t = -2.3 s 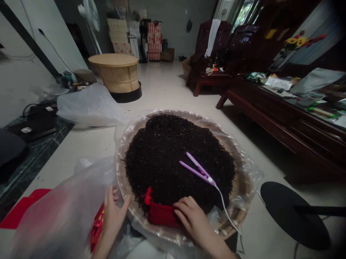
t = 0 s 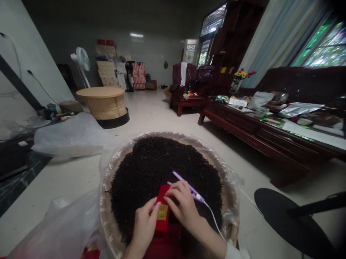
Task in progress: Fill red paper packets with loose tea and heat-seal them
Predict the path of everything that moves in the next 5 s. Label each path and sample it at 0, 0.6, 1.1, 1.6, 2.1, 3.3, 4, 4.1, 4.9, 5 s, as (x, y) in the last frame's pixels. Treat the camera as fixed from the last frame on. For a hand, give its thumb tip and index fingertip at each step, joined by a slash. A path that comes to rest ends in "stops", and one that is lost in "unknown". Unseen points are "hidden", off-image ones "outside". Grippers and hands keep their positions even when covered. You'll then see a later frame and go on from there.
purple heat sealer: (191, 191) (191, 191) (191, 191) (191, 191) (191, 191) (179, 184) (188, 208) stops
red packet with gold label: (163, 209) (164, 214) (161, 203) (162, 195) (162, 204) (155, 190) (153, 187) (153, 186) (154, 181) (153, 180)
left hand: (161, 202)/(165, 198) (164, 207)/(166, 202) (158, 203)/(160, 191) (155, 197)/(156, 183) (157, 198)/(160, 204) (154, 194)/(154, 180) (156, 189)/(152, 177) (156, 189)/(152, 177) (157, 183)/(152, 173) (157, 182)/(151, 173)
right hand: (168, 194)/(165, 193) (170, 196)/(164, 185) (166, 196)/(166, 200) (166, 199)/(163, 200) (164, 218)/(159, 219) (175, 190)/(175, 172) (193, 192)/(192, 169) (191, 192)/(188, 170) (177, 172)/(178, 157) (173, 178)/(177, 159)

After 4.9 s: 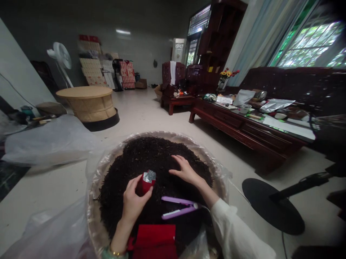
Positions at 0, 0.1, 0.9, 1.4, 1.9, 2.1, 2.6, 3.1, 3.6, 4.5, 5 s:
red packet with gold label: (145, 183) (145, 183) (145, 184) (151, 179) (150, 174) (148, 176) (149, 177) (146, 180) (147, 180) (147, 180) (161, 169)
left hand: (149, 185)/(143, 175) (148, 185)/(142, 175) (149, 185)/(143, 175) (153, 182)/(147, 170) (151, 178)/(146, 167) (151, 178)/(144, 167) (153, 178)/(148, 168) (154, 182)/(145, 172) (154, 182)/(145, 172) (153, 180)/(145, 171) (149, 183)/(145, 167)
right hand: (169, 172)/(170, 157) (165, 179)/(169, 159) (177, 159)/(175, 156) (178, 151)/(172, 152) (166, 146)/(150, 153) (154, 159)/(148, 160) (148, 171)/(150, 176) (164, 182)/(160, 163) (176, 183)/(169, 179) (151, 178)/(148, 176) (166, 159)/(168, 166)

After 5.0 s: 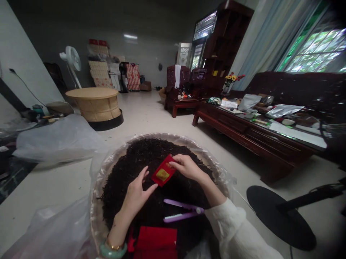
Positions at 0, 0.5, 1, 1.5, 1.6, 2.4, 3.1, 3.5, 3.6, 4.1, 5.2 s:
red packet with gold label: (164, 171) (157, 184) (153, 182) (156, 182) (155, 182) (155, 186) (154, 185) (154, 183) (154, 182) (152, 181) (160, 187)
left hand: (152, 184)/(148, 168) (162, 188)/(160, 182) (160, 185)/(158, 182) (162, 184)/(153, 170) (158, 183)/(152, 172) (155, 188)/(154, 173) (155, 183)/(153, 177) (156, 182)/(153, 175) (157, 181)/(153, 175) (156, 180)/(150, 171) (165, 203)/(163, 186)
right hand: (170, 161)/(172, 168) (173, 158)/(171, 161) (155, 179)/(158, 176) (156, 175)/(150, 173) (158, 175)/(149, 172) (175, 186)/(169, 181) (174, 169)/(172, 166) (160, 175)/(153, 165) (159, 175)/(153, 169) (156, 176)/(157, 168) (159, 165)/(167, 175)

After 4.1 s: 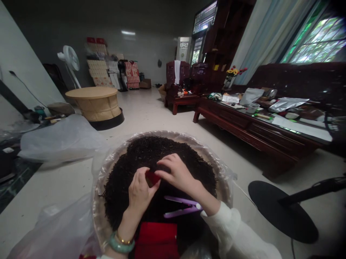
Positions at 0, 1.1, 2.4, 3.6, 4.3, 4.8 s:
purple heat sealer: (183, 206) (183, 206) (183, 206) (177, 207) (168, 192) (175, 191)
red packet with gold label: (152, 178) (160, 184) (159, 184) (148, 182) (158, 189) (158, 190)
left hand: (156, 177)/(149, 169) (165, 199)/(163, 182) (166, 192)/(162, 179) (154, 179)/(152, 177) (161, 192)/(163, 184) (162, 190)/(163, 184)
right hand: (155, 173)/(156, 165) (158, 162)/(166, 172) (160, 176)/(165, 179) (185, 213)/(173, 197) (165, 186)/(160, 180) (173, 200)/(164, 187)

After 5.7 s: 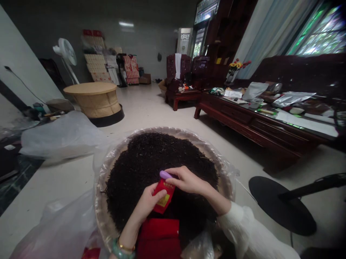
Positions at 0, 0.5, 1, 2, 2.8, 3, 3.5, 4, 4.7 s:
purple heat sealer: (169, 176) (170, 176) (169, 177) (168, 178) (187, 178) (187, 178) (177, 175) (169, 180) (165, 178)
red packet with gold label: (163, 196) (164, 196) (163, 197) (163, 199) (162, 201) (161, 205) (154, 195) (158, 201) (155, 199)
left hand: (168, 190)/(169, 187) (165, 185)/(169, 187) (163, 185)/(168, 188) (165, 187)/(166, 192) (165, 186)/(167, 192) (166, 188)/(168, 193) (157, 184)/(161, 184) (162, 186)/(164, 187) (165, 188)/(163, 181)
right hand: (165, 180)/(164, 182) (165, 180)/(163, 180) (165, 181)/(161, 179) (165, 183)/(160, 180) (160, 178)/(165, 184) (161, 180)/(169, 188) (180, 184)/(176, 171) (169, 186)/(166, 179) (167, 183)/(164, 177)

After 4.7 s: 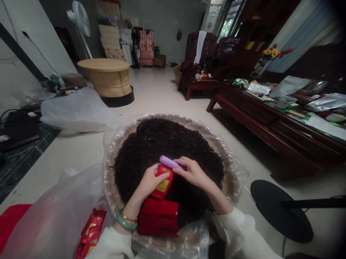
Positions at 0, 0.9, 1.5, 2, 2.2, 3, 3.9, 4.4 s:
purple heat sealer: (172, 164) (185, 162) stops
red packet with gold label: (162, 182) (61, 244) hidden hidden hidden hidden hidden hidden
red packet with gold label: hidden hidden (162, 174) (159, 180) (158, 183) (164, 168) (167, 180) (163, 178)
left hand: (171, 173)/(168, 167) (144, 160)/(148, 160) (160, 171)/(158, 159) (166, 174)/(172, 183) (157, 170)/(169, 186) (151, 166)/(159, 164) (159, 173)/(165, 174) (159, 176)/(155, 161)
right hand: (172, 169)/(170, 163) (145, 171)/(136, 171) (166, 170)/(167, 171) (166, 170)/(163, 157) (165, 171)/(163, 163) (179, 166)/(178, 170) (169, 182)/(161, 183) (173, 178)/(158, 180)

